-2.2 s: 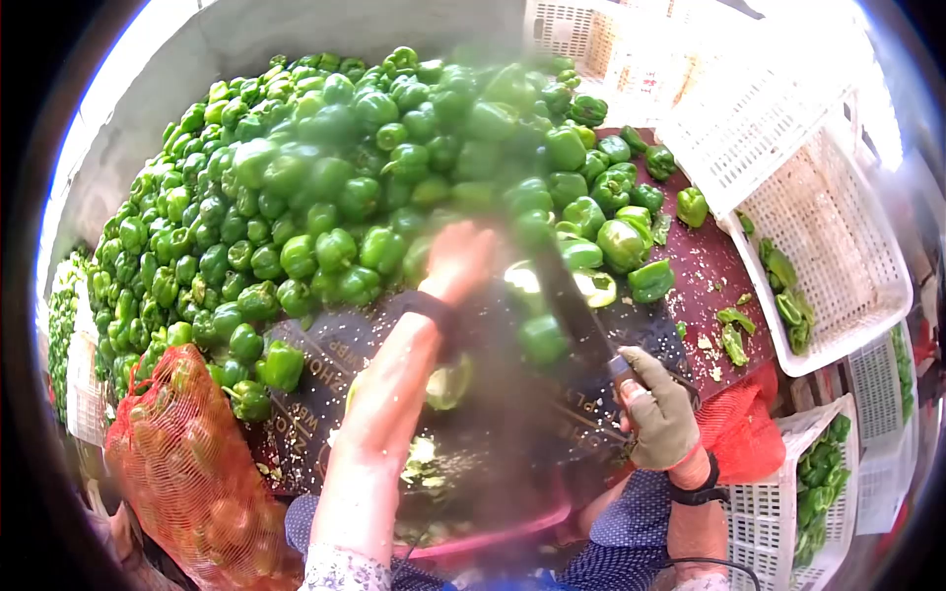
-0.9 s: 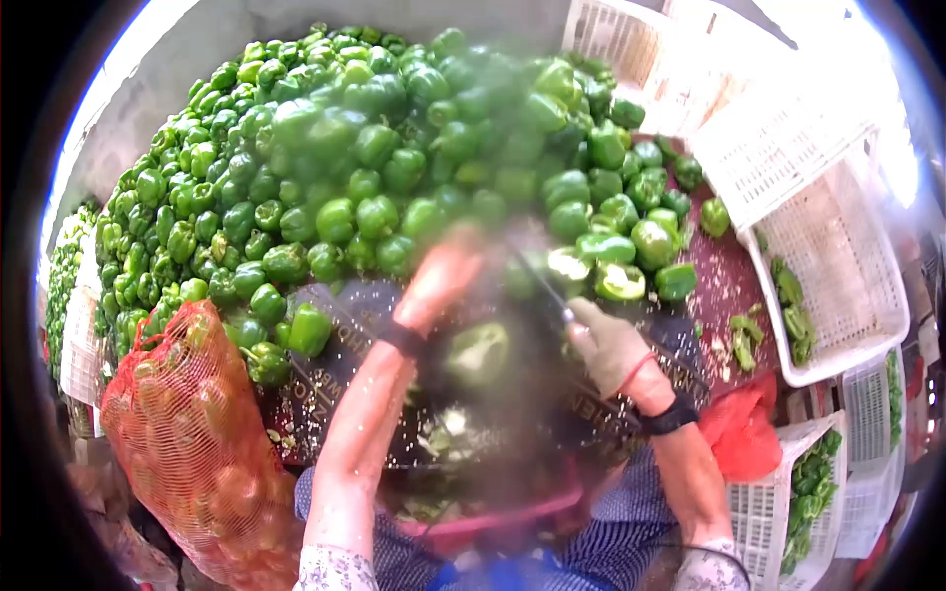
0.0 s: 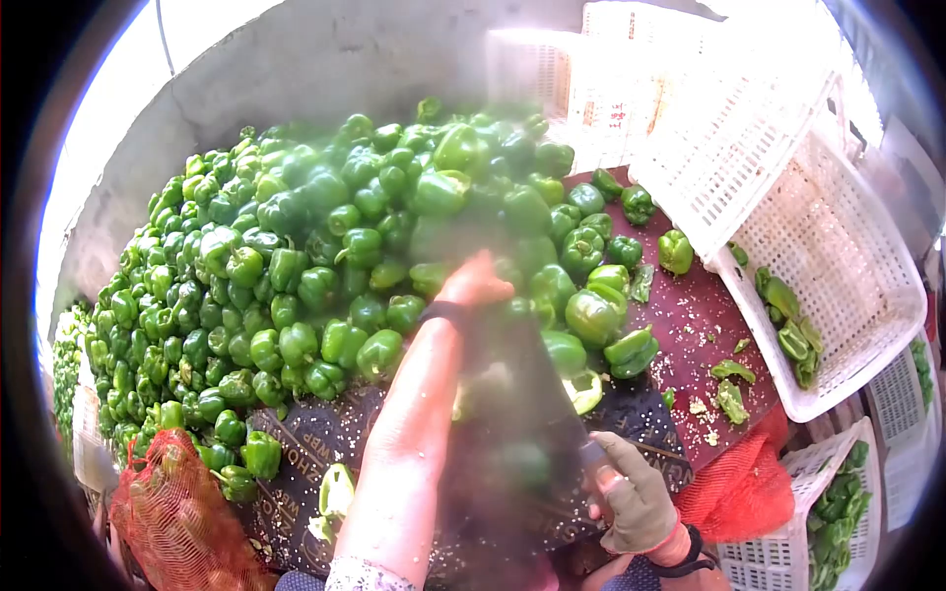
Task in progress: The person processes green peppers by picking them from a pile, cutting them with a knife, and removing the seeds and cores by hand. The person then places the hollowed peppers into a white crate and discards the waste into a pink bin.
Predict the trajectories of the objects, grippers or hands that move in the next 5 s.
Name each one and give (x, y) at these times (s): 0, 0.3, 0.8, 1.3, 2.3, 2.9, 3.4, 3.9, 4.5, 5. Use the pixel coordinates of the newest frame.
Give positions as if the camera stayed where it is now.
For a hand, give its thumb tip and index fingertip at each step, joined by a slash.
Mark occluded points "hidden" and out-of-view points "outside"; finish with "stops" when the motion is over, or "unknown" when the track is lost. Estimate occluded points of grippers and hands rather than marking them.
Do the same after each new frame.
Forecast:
cleaver with wooden handle: (553, 392) (536, 396) (315, 570) (362, 488) (385, 459) (390, 465) (362, 449) (331, 497) (314, 492) (344, 460)
green bell pepper: (500, 275) (465, 279) hidden hidden hidden hidden hidden hidden hidden hidden
long green bell pepper: hidden hidden (225, 497) (324, 477) (370, 466) (370, 466) (370, 466) (385, 457) (398, 436) (398, 436)
green bell pepper: hidden hidden hidden hidden (258, 353) (251, 435) hidden hidden hidden hidden
small dark green pepper: hidden hidden hidden hidden hidden hidden (314, 399) (312, 480) (307, 482) hidden
left hand: (505, 287)/(489, 261) (458, 272)/(445, 259) (212, 481)/(217, 461) (310, 480)/(296, 450) (304, 350)/(288, 319) (290, 422)/(282, 391) (315, 415)/(300, 384) (312, 493)/(290, 466) (303, 489)/(283, 471) (297, 371)/(298, 361)
right hand: (605, 480)/(592, 441) (589, 494)/(583, 447) outside/(380, 576) (420, 551)/(418, 516) (437, 525)/(437, 486) (444, 519)/(442, 484) (435, 527)/(420, 484) (384, 553)/(378, 518) (358, 538)/(358, 512) (392, 518)/(395, 485)

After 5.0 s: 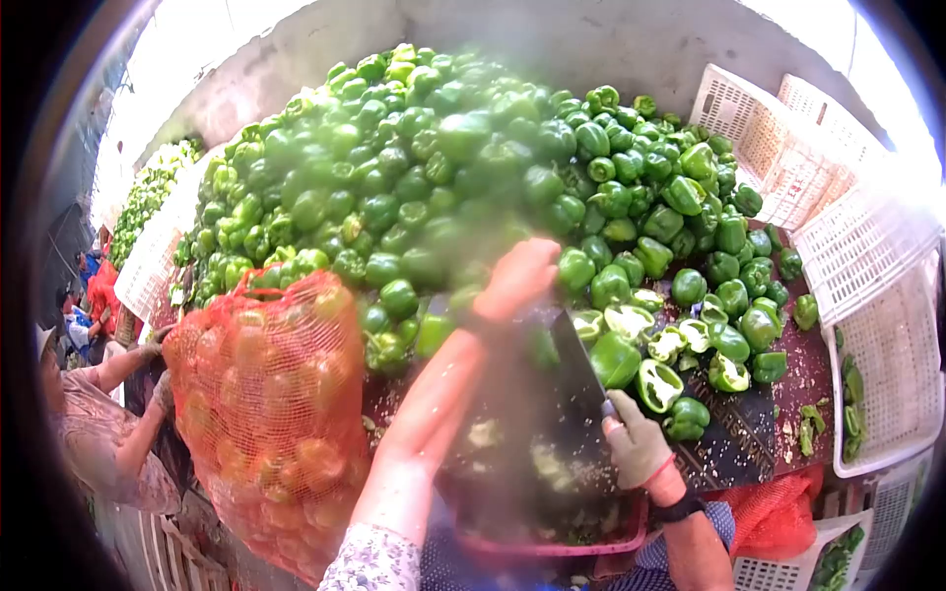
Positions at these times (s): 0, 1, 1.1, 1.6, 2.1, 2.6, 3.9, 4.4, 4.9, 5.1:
cleaver with wooden handle: (576, 362) (585, 367) (581, 355) (549, 361) (530, 365) (566, 372) (557, 379) (528, 405) (491, 437) (524, 429)
small green bell pepper: hidden (467, 331) (464, 370) (512, 364) hidden hidden hidden hidden hidden hidden
large light green pepper: hidden (463, 137) (463, 137) (463, 137) (463, 137) (465, 135) (595, 297) (612, 309) (446, 342) (413, 393)
left hand: (550, 272)/(551, 264) (464, 352)/(462, 309) (461, 391)/(456, 347) (487, 369)/(476, 333) (444, 293)/(431, 261) (468, 149)/(440, 120) (590, 305)/(566, 258) (631, 314)/(602, 275) (449, 357)/(415, 257) (410, 398)/(391, 357)
right hand: (608, 423)/(612, 397) (617, 426)/(618, 393) (619, 422)/(618, 391) (592, 436)/(593, 396) (557, 426)/(554, 392) (593, 397)/(588, 377) (579, 420)/(581, 391) (561, 428)/(564, 406) (569, 492)/(555, 459) (564, 475)/(563, 445)

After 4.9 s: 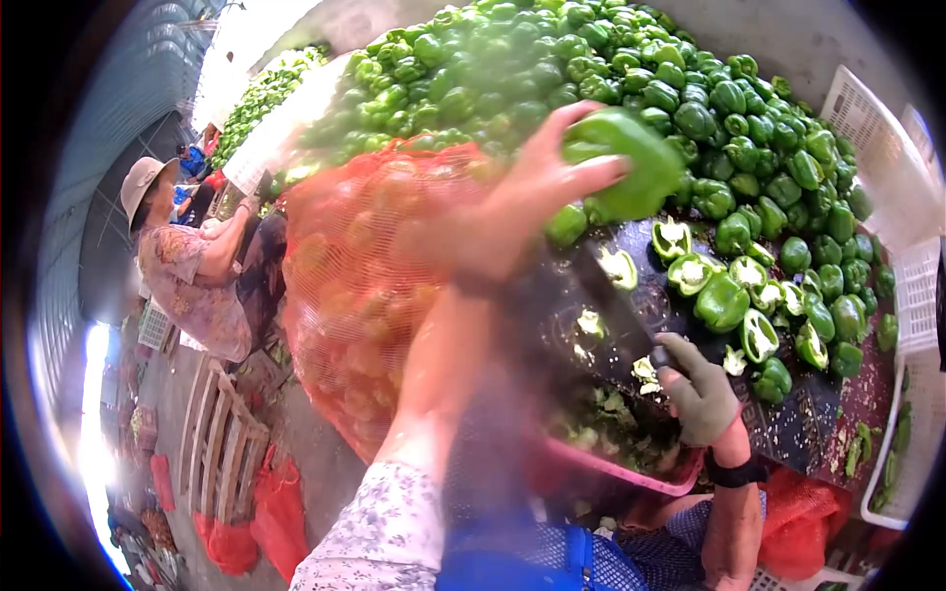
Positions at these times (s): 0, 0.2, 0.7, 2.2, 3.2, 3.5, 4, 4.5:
cleaver with wooden handle: (612, 303) (638, 312) (659, 306) (668, 302) (637, 269) (624, 318) (644, 312) (622, 277)
large light green pepper: (622, 163) (556, 240) (606, 251) (652, 258) stops
green bell pepper: hidden hidden hidden (598, 207) (605, 303) (599, 302) hidden hidden
green bell pepper: hidden hidden hidden hidden hidden hidden (587, 221) (587, 287)
left hand: (628, 165)/(601, 108) (551, 246)/(538, 215) (589, 276)/(581, 241) (602, 222)/(599, 185) (586, 302)/(581, 270) (584, 310)/(575, 286) (565, 241)/(571, 206) (570, 292)/(568, 266)
right hand: (666, 375)/(660, 344) (662, 366)/(666, 341) (674, 370)/(685, 342) (668, 344)/(673, 313) (658, 384)/(667, 344) (646, 366)/(652, 347) (671, 362)/(675, 346) (646, 345)/(651, 319)

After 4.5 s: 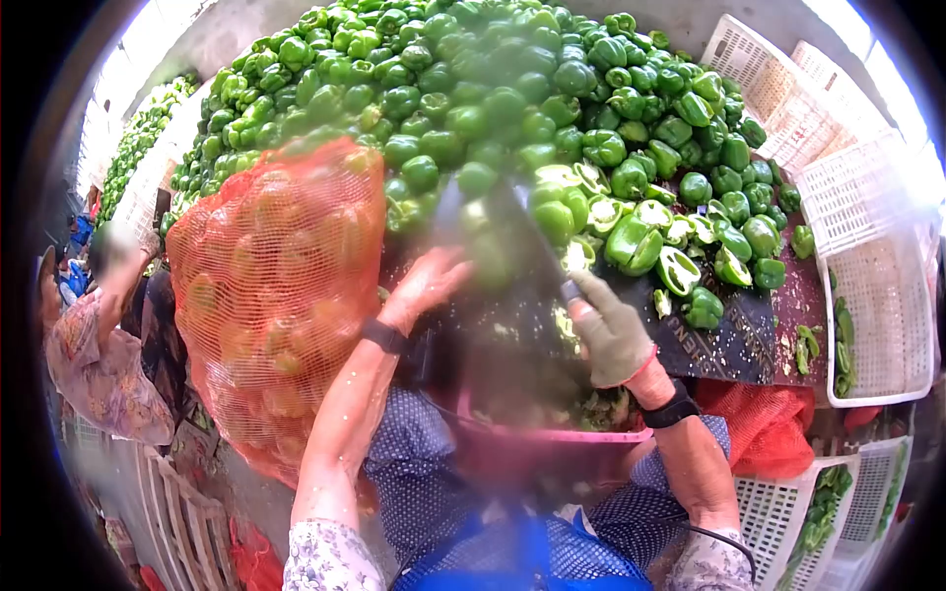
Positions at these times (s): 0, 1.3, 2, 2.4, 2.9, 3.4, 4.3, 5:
cleaver with wooden handle: (532, 241) (573, 254) (535, 318) (516, 366) (489, 295) (538, 277) (603, 239) (769, 303)
round green bell pepper: hidden hidden hidden (394, 112) (337, 142) (499, 292) (490, 276) (582, 280)
left hand: (477, 270)/(468, 245) (447, 225)/(443, 192) (459, 135)/(466, 118) (373, 119)/(388, 99) (296, 165)/(336, 145) (489, 278)/(475, 283) (488, 285)/(469, 259) (615, 330)/(620, 299)
right hand: (575, 303)/(571, 277) (615, 321)/(609, 295) (595, 343)/(577, 314) (587, 371)/(564, 354) (549, 311)/(542, 296) (576, 342)/(575, 312) (658, 291)/(637, 286) (767, 326)/(774, 327)

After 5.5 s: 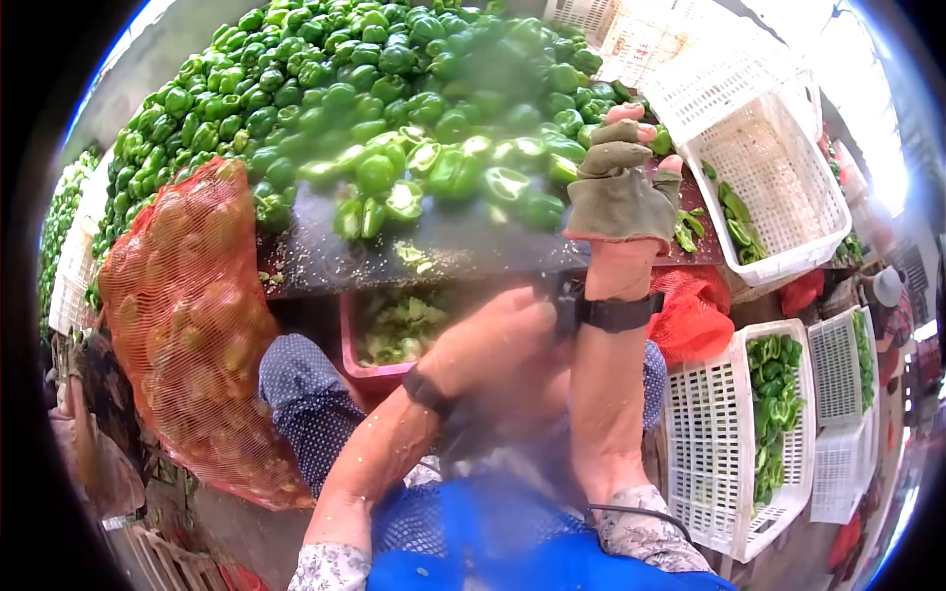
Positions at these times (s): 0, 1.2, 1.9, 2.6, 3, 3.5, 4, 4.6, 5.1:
green pepper half: hidden hidden hidden hidden hidden (388, 223) (392, 185) (387, 178) hidden
left hand: (560, 310)/(578, 305) (586, 378)/(630, 358) (299, 172)/(367, 141) (375, 214)/(376, 201) (362, 216)/(353, 193) (390, 237)/(384, 210) (388, 195)/(389, 185) (371, 181)/(383, 172) (372, 194)/(381, 188)
right hand: (683, 150)/(642, 113) (565, 177)/(538, 174) (407, 378)/(388, 326) (436, 300)/(423, 281) (457, 222)/(456, 223) (403, 232)/(404, 232) (409, 208)/(405, 191) (392, 208)/(388, 185) (381, 234)/(382, 202)

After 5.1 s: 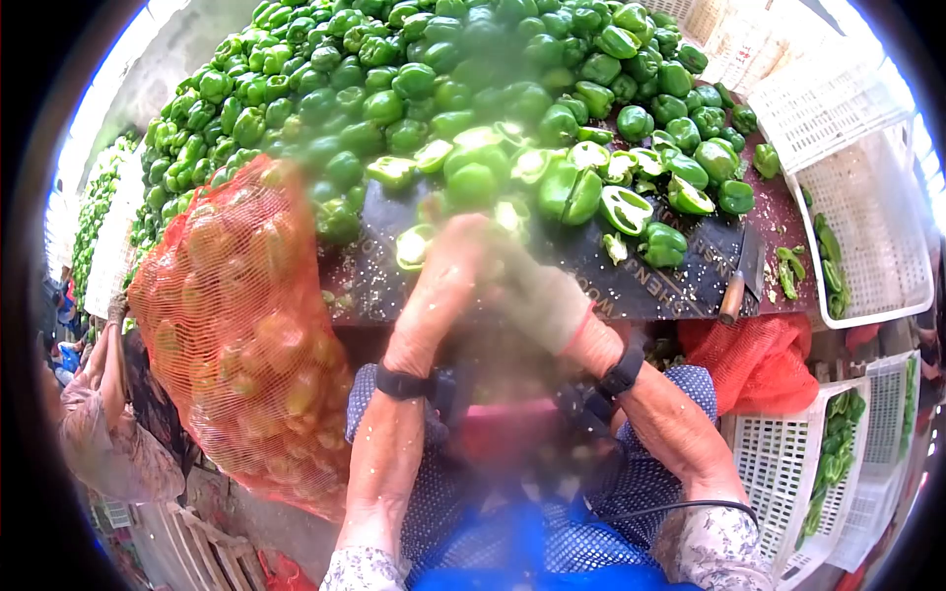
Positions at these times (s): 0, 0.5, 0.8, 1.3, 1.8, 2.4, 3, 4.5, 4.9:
green pepper half: hidden hidden hidden (478, 255) (520, 283) (503, 259) (520, 275) (401, 302) (488, 318)
green pepper half: hidden hidden hidden hidden hidden hidden hidden (444, 234) (512, 266)
left hand: (488, 242)/(495, 227) (500, 255)/(500, 235) (498, 251)/(511, 238) (495, 265)/(494, 229) (492, 248)/(507, 225) (487, 266)/(500, 223) (491, 257)/(503, 219) (393, 235)/(412, 233) (499, 266)/(516, 237)
right hand: (493, 288)/(493, 241) (479, 308)/(471, 262) (491, 288)/(478, 265) (548, 314)/(512, 279) (532, 263)/(539, 245) (530, 277)/(531, 243) (538, 297)/(529, 272) (456, 256)/(444, 208) (534, 280)/(509, 253)

